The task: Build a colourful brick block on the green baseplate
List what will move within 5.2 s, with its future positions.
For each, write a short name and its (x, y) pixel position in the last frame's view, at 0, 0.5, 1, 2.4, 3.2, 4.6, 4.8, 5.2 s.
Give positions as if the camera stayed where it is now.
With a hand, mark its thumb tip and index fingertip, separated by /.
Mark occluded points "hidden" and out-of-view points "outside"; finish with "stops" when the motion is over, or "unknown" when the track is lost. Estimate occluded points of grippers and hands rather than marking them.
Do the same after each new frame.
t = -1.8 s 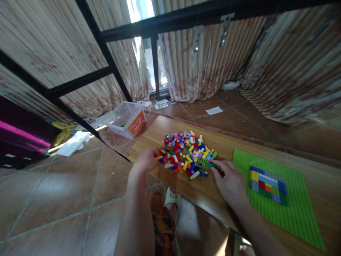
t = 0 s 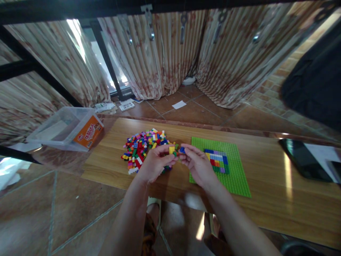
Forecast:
yellow brick: (172, 150) (174, 152) (152, 144) (227, 148) (226, 153) stops
left hand: (179, 157)/(177, 147) (179, 154)/(178, 153) (156, 142)/(155, 143) (201, 156)/(201, 148) (217, 161)/(219, 144) (209, 156)/(212, 140) (168, 140)/(171, 131) (160, 144)/(164, 141)
right hand: (185, 150)/(183, 146) (174, 157)/(176, 157) (179, 153)/(180, 153) (226, 153)/(225, 147) (226, 157)/(224, 152) (229, 156)/(227, 145) (225, 153)/(223, 146) (192, 161)/(186, 158)

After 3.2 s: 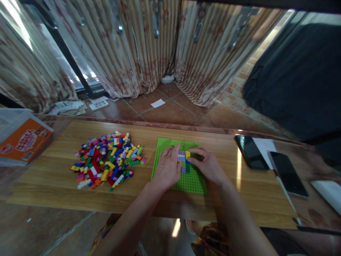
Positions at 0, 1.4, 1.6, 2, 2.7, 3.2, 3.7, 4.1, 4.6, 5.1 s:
dark green brick: hidden hidden hidden hidden hidden (149, 153) (165, 154) (178, 154) (184, 153) (182, 153)
left hand: (179, 164)/(181, 146) (170, 160)/(173, 143) (128, 146)/(132, 135) (118, 151)/(124, 146) (116, 153)/(122, 150) (131, 153)/(134, 143) (165, 162)/(166, 151) (179, 160)/(179, 150) (184, 158)/(184, 150) (184, 159)/(184, 152)
right hand: (188, 158)/(187, 153) (190, 157)/(190, 146) (185, 155)/(185, 148) (151, 167)/(146, 164) (135, 168)/(131, 166) (149, 157)/(149, 154) (165, 156)/(168, 157) (199, 151)/(196, 150) (193, 152)/(189, 151) (186, 152)/(187, 152)

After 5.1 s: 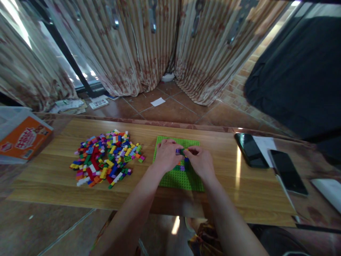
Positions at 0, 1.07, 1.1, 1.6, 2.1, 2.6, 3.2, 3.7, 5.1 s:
left hand: (183, 157)/(183, 150) (159, 150)/(161, 142) (158, 149)/(159, 142) (145, 149)/(147, 144) (124, 146)/(131, 142) (120, 144)/(126, 141) (117, 139)/(120, 135) (174, 169)/(174, 147) (181, 157)/(186, 147)
right hand: (185, 151)/(186, 151) (191, 146)/(188, 146) (190, 146)/(187, 146) (180, 155)/(179, 149) (179, 156)/(177, 150) (178, 156)/(178, 150) (184, 152)/(184, 147) (180, 156)/(177, 151) (186, 155)/(182, 150)

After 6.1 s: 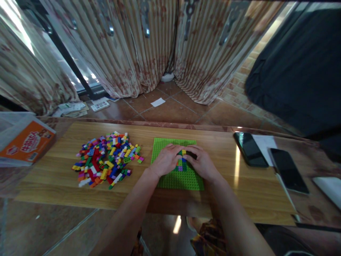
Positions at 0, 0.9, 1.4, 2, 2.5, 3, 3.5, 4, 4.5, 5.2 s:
dark green brick: (180, 152) (180, 152) (180, 152) (180, 153) (165, 146) (178, 150) (178, 150) (180, 151) stops
left hand: (181, 157)/(188, 150) (181, 157)/(184, 144) (180, 157)/(183, 151) (179, 158)/(184, 151) (169, 151)/(169, 141) (174, 150)/(176, 148) (173, 149)/(177, 148) (175, 149)/(178, 149) (175, 149)/(178, 150) (169, 150)/(169, 141)
right hand: (184, 156)/(181, 151) (184, 156)/(181, 150) (184, 155)/(181, 150) (184, 155)/(181, 151) (187, 153)/(185, 144) (179, 153)/(176, 148) (181, 152)/(178, 149) (185, 147)/(182, 148) (184, 149)/(182, 150) (192, 143)/(188, 144)

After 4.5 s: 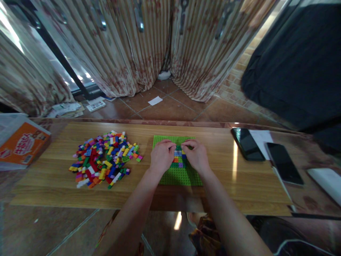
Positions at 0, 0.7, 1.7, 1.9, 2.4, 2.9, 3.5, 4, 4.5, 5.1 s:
left hand: (174, 147)/(177, 147) (167, 147)/(167, 138) (82, 140)/(86, 135) (73, 143)/(78, 137) (72, 143)/(76, 139) (80, 143)/(84, 139) (76, 143)/(82, 140) (45, 148)/(53, 144) (39, 148)/(49, 145) (69, 144)/(77, 140)
right hand: (183, 146)/(180, 147) (190, 140)/(186, 141) (142, 163)/(138, 164) (138, 162)/(135, 162) (126, 163)/(121, 159) (126, 166)/(123, 167) (140, 162)/(138, 157) (134, 162)/(134, 160) (114, 150)/(116, 147) (121, 149)/(118, 146)

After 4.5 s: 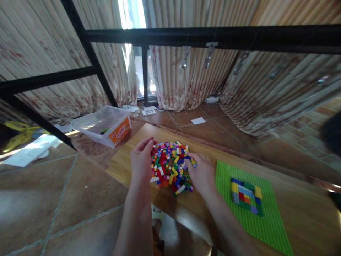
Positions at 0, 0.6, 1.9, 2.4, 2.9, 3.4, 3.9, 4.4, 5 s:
red brick: hidden (197, 161) (243, 179) (240, 180) stops
left hand: (156, 141)/(154, 139) (173, 145)/(171, 142) (239, 182)/(245, 180) (238, 181)/(243, 180) (238, 181)/(243, 180) (237, 182)/(242, 180) (226, 174)/(231, 163) (192, 164)/(196, 165) (194, 170)/(196, 166)
right hand: (187, 160)/(186, 156) (202, 162)/(197, 158) (267, 182)/(258, 179) (248, 180)/(243, 176) (248, 182)/(240, 178) (246, 182)/(238, 178) (255, 181)/(245, 176) (258, 177)/(250, 174) (252, 178)/(243, 176)

